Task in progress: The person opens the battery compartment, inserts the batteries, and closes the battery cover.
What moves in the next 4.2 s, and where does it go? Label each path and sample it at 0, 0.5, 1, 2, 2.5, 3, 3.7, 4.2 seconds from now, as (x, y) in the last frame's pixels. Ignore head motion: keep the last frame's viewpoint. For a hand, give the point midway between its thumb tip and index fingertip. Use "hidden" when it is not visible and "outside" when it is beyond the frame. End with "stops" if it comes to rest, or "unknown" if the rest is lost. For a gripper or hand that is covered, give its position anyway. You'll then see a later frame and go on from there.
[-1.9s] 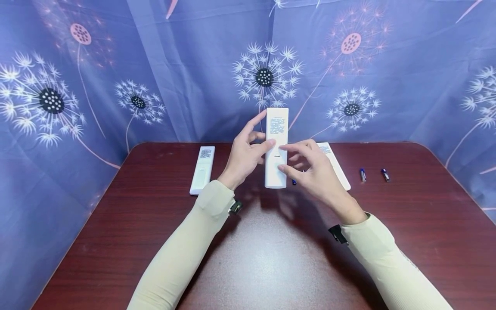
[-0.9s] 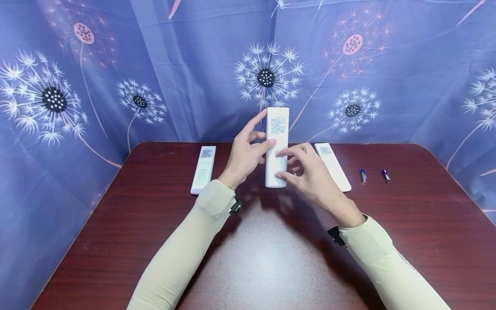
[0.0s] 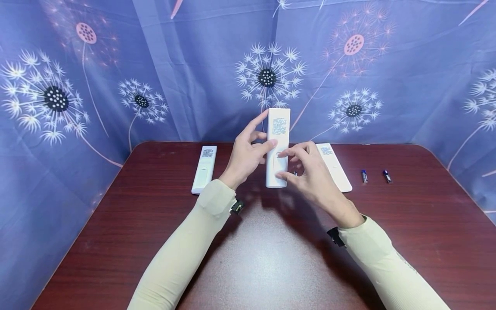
white remote control: (277, 147) (276, 147) (276, 147) (268, 144) stops
white battery cover: (277, 168) (279, 168) (279, 168) (295, 174) (299, 198) (301, 208) (302, 217) (301, 218)
left hand: (275, 127) (273, 126) (274, 125) (264, 121) stops
right hand: (282, 166) (283, 165) (284, 161) (300, 167) (302, 190) (305, 200) (302, 208) (303, 202)

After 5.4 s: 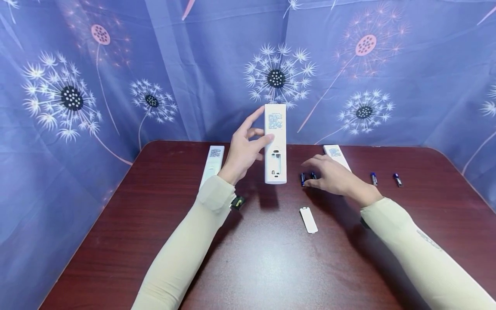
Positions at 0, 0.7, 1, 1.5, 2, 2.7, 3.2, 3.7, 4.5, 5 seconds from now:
blue and silver battery: (303, 179) (303, 179) (303, 178) (303, 179) (302, 170) (298, 164) (289, 170) (288, 171) (285, 169) (284, 168)
right hand: (306, 175) (304, 179) (304, 179) (305, 180) (305, 172) (302, 168) (293, 173) (291, 173) (287, 172) (294, 162)

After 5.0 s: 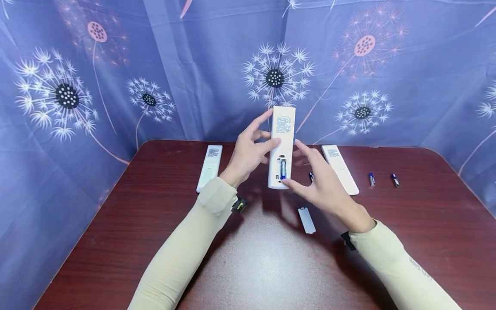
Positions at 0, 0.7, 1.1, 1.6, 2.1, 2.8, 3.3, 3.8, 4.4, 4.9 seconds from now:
right hand: (292, 162) (295, 162) (294, 161) (295, 160) (296, 161) (297, 159) (298, 158) (302, 155) (310, 153) (309, 169)

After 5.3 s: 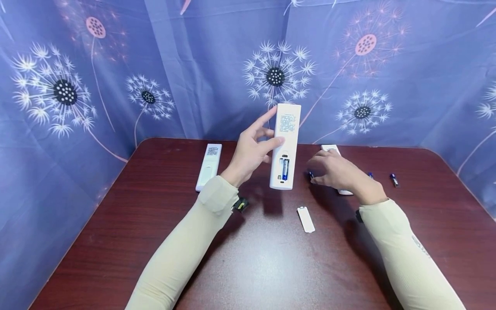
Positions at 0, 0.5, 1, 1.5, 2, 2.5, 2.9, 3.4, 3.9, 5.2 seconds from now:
blue and silver battery: (311, 177) (311, 176) (311, 176) (310, 175) (307, 160) (306, 155) (300, 161) (290, 167) (287, 167) (288, 173)
right hand: (312, 174) (312, 177) (313, 178) (312, 177) (309, 163) (309, 159) (302, 163) (291, 169) (289, 170) (295, 163)

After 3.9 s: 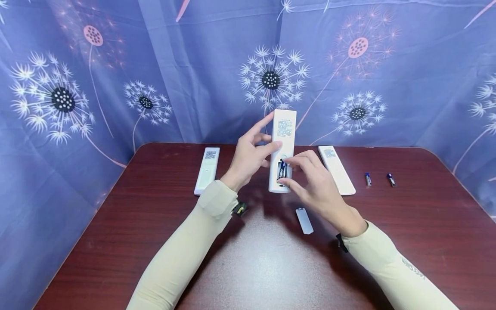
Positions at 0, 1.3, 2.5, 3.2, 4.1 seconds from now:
right hand: (286, 171) (291, 165) (297, 149) stops

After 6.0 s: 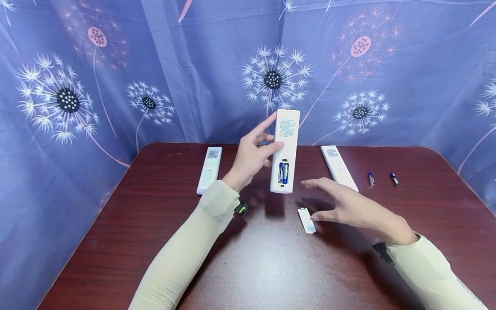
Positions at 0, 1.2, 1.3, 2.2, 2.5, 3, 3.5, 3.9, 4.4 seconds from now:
white battery cover: (307, 220) (305, 220) (305, 220) (317, 260) (314, 252) (307, 234) (305, 221) (304, 220) (304, 217)
right hand: (309, 200) (306, 222) (306, 221) (317, 245) (314, 236) (309, 231) (309, 220) stops

